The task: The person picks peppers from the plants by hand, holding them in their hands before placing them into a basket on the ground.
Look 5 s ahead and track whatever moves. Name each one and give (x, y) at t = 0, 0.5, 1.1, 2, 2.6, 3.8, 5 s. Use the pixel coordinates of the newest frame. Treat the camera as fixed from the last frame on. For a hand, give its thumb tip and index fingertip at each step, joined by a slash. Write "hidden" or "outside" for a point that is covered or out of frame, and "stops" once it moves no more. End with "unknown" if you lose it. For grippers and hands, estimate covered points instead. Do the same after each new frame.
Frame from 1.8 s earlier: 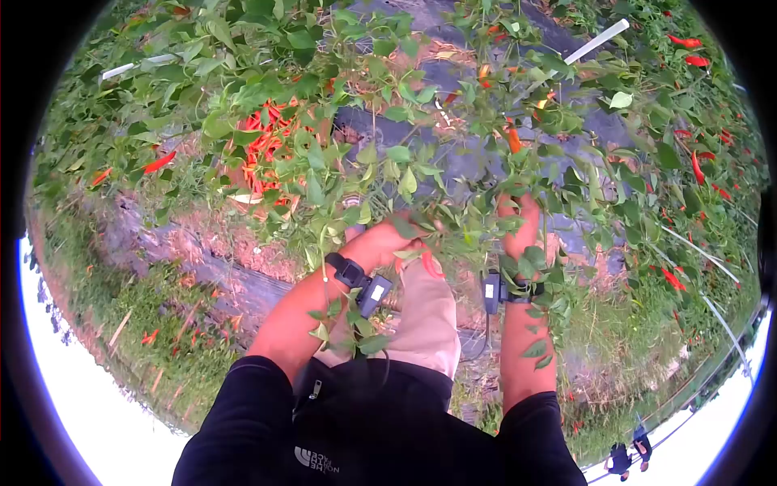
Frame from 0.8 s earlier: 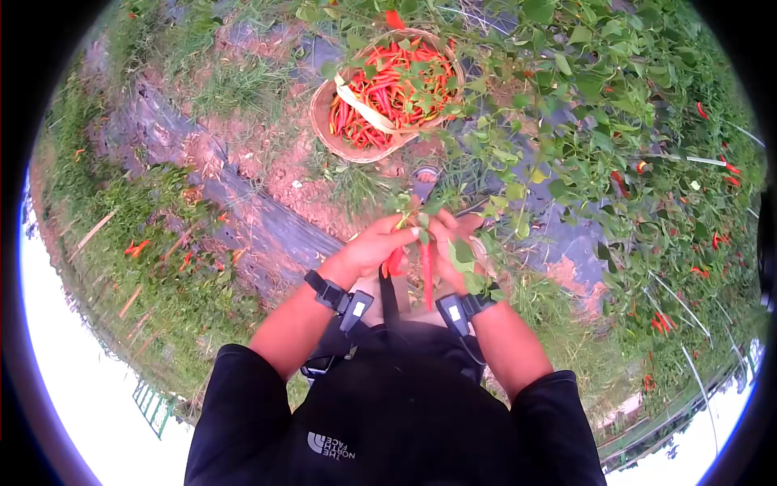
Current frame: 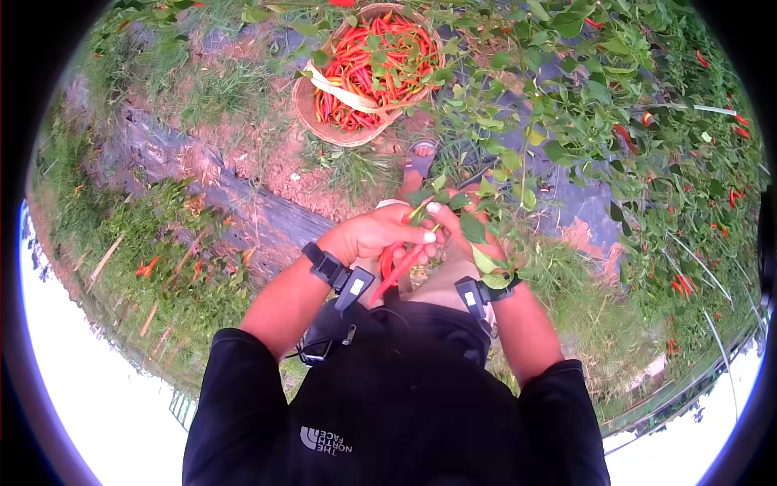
bunch of red chili peppers: (395, 262) (422, 246) (399, 250) (384, 246) (378, 244) hidden hidden
left hand: (433, 232)/(440, 236) (454, 212)/(458, 218) (440, 242)/(443, 218) (424, 226)/(431, 194) (410, 250)/(430, 191) (607, 171)/(611, 159) (661, 128)/(675, 126)
right hand: (431, 202)/(428, 209) (459, 182)/(457, 181) (455, 225)/(447, 199) (440, 196)/(438, 193) (438, 236)/(435, 233) (667, 245)/(668, 234) (640, 127)/(643, 104)

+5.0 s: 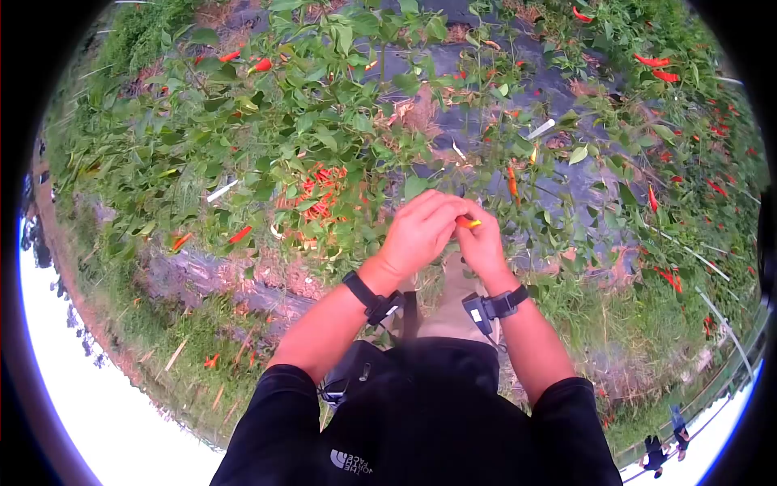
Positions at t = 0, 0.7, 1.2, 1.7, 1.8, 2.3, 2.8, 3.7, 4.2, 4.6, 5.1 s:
bunch of orange and yellow chili peppers: (467, 222) (354, 254) (341, 273) (324, 273) (322, 269) (375, 264) (437, 256) (396, 269) (480, 168) (509, 201) (515, 229)
left hand: (451, 219)/(463, 208) (372, 259)/(366, 247) (356, 286)/(346, 245) (319, 304)/(328, 286) (321, 297)/(328, 279) (356, 236)/(355, 231) (434, 245)/(426, 247) (416, 271)/(409, 270) (484, 171)/(494, 166) (503, 203)/(509, 198) (517, 227)/(506, 224)
right hand: (455, 213)/(452, 189) (393, 273)/(395, 261) (367, 214)/(365, 192) (358, 177)/(361, 171) (358, 181)/(361, 180) (389, 195)/(390, 197) (452, 229)/(448, 237) (467, 252)/(476, 234) (517, 182)/(521, 183) (535, 197)/(530, 193) (521, 193)/(524, 201)

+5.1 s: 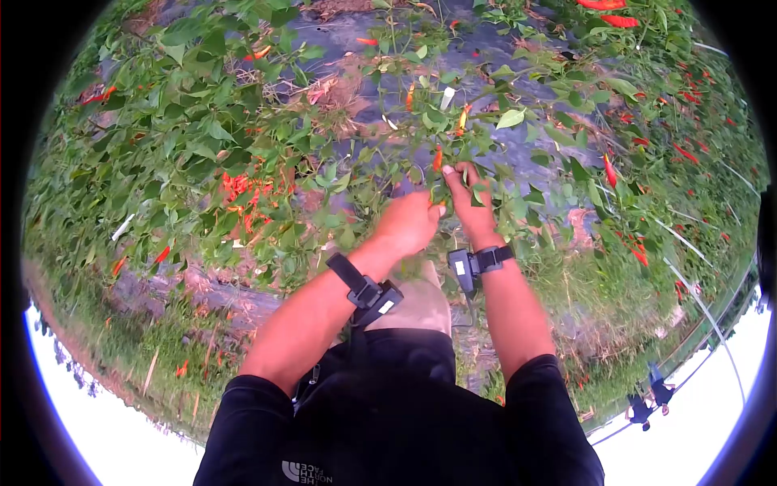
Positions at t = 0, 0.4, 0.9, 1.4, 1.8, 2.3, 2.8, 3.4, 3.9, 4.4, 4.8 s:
bunch of orange and yellow chili peppers: (438, 210) (396, 247) (426, 177) (385, 223) (375, 249) (352, 243) (316, 256) (276, 285) (284, 286) (367, 292) (447, 317)
curved red chili pepper: (464, 118) (464, 118) (464, 118) (464, 118) (455, 111) (451, 202) (349, 236) hidden hidden hidden hidden
left hand: (440, 208)/(428, 205) (415, 221)/(416, 227) (436, 189)/(434, 184) (402, 192)/(411, 192) (374, 206)/(390, 211) (379, 219)/(376, 216) (340, 240)/(339, 219) (289, 286)/(296, 277) (301, 287)/(305, 273) (390, 293)/(391, 263) (459, 349)/(468, 317)
right hand: (444, 168)/(450, 176) (452, 159)/(459, 162) (455, 179)/(455, 165) (460, 167)/(468, 154) (451, 133)/(457, 115) (486, 150)/(472, 167) (387, 205)/(371, 210) (423, 96)/(435, 89) (410, 128)/(421, 133) (417, 272)/(424, 285) (522, 302)/(507, 306)

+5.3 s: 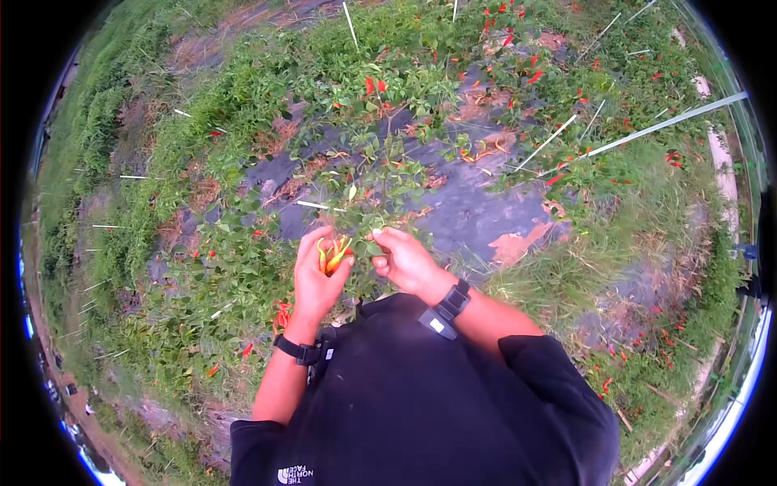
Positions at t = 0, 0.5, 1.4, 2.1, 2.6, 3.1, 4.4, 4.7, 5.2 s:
bunch of orange and yellow chili peppers: (331, 259) (351, 261) (321, 301) (324, 281) (319, 319) (345, 297) (362, 202) (333, 174) (313, 157)
long yellow chili pepper: hidden hidden (488, 194) (360, 286) hidden hidden hidden hidden hidden
plump orange chili pepper: hidden hidden hidden hidden hidden hidden (356, 154) (382, 133) (410, 58)
left hand: (349, 258)/(338, 244) (367, 271)/(364, 261) (331, 281)/(331, 277) (344, 266)/(346, 255) (330, 325)/(326, 315) (362, 288)/(364, 275) (350, 178)/(360, 172) (330, 155)/(334, 147) (329, 159)/(318, 139)
right hand: (377, 230)/(371, 236) (388, 226)/(385, 231) (470, 164)/(467, 171) (364, 236)/(363, 233) (334, 293)/(335, 299) (443, 185)/(442, 175) (388, 168)/(378, 171) (387, 152)/(379, 152) (383, 76)/(377, 71)

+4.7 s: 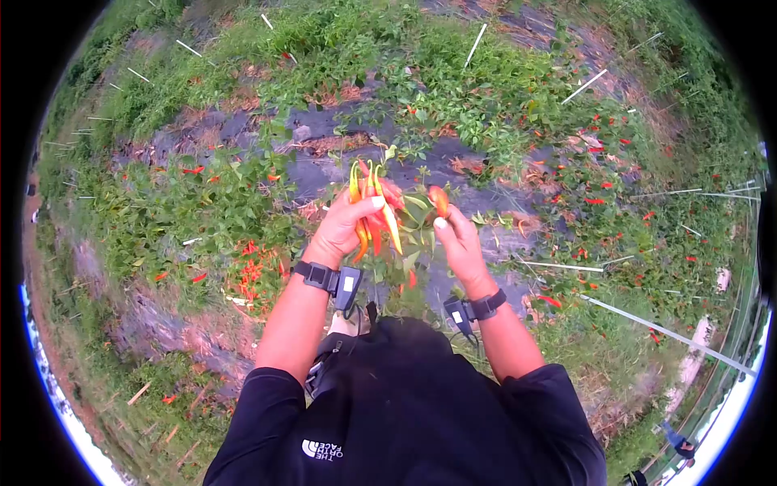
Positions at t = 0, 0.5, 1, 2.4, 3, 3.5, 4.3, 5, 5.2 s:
bunch of orange and yellow chili peppers: (373, 215) (367, 216) (342, 275) (211, 347) (226, 301) hidden hidden hidden hidden
plump orange chili pepper: (439, 200) (518, 166) (359, 228) hidden hidden hidden hidden hidden hidden
small orange chili pepper: hidden hidden hidden (161, 277) (161, 277) (159, 275) (156, 296) (165, 302) (166, 304)
left hand: (381, 196)/(390, 187) (382, 228)/(383, 196) (351, 271)/(350, 245) (210, 337)/(210, 334) (230, 303)/(231, 300) (160, 276)/(158, 269) (151, 288)/(156, 288) (163, 296)/(166, 294) (165, 298)/(168, 295)
right hand: (433, 223)/(425, 215) (483, 167)/(481, 156) (377, 263)/(365, 258) (236, 335)/(241, 341) (284, 372)/(287, 376) (320, 376)/(324, 370) (335, 387)/(338, 382) (332, 382)/(334, 376) (323, 378)/(326, 372)

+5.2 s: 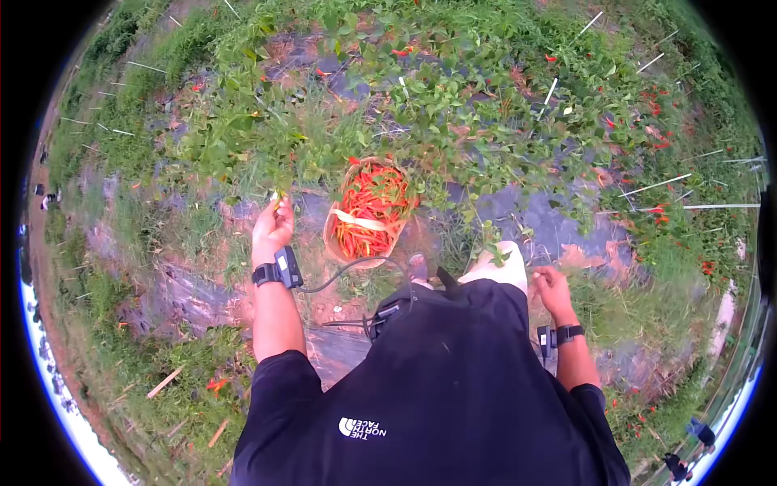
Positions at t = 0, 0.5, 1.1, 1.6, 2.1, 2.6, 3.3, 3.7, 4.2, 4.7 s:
small orange chili pepper: (278, 203) (361, 191) (530, 162) (514, 161) hidden hidden hidden hidden hidden hidden
handful of red chili peppers: hidden hidden hidden hidden hidden (355, 184) (395, 138) (432, 89) (423, 104) (423, 94)
left hand: (275, 196)/(281, 192) (350, 181)/(349, 176) (483, 136)/(479, 135) (356, 167)/(345, 166) (357, 155)/(349, 151) (358, 154)/(366, 161) (403, 104)/(411, 112) (441, 68)/(436, 67) (426, 90)/(413, 80) (419, 68)/(428, 76)
right hand: (537, 273)/(535, 268) (433, 169)/(422, 165) (522, 149)/(514, 148) (516, 154)/(498, 146) (452, 122)/(449, 137) (426, 43)/(417, 39) (423, 65)/(422, 60) (449, 66)/(450, 68) (430, 84)/(429, 88) (495, 76)/(493, 72)

